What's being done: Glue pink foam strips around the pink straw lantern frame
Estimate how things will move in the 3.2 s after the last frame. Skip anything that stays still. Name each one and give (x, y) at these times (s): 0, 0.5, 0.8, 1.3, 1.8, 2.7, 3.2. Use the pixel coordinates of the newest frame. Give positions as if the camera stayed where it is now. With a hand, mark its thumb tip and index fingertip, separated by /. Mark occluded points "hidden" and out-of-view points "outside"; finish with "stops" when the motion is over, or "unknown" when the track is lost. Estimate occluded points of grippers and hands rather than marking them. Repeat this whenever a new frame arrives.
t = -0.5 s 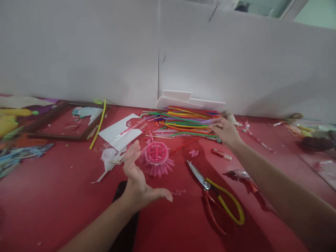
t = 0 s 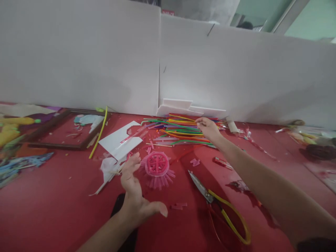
long pink strip: hidden hidden hidden (186, 112) (226, 92) (214, 168) (215, 165)
left hand: (172, 214)/(142, 164) (167, 209)/(140, 163) (169, 206)/(140, 163) (168, 204)/(140, 164) unknown

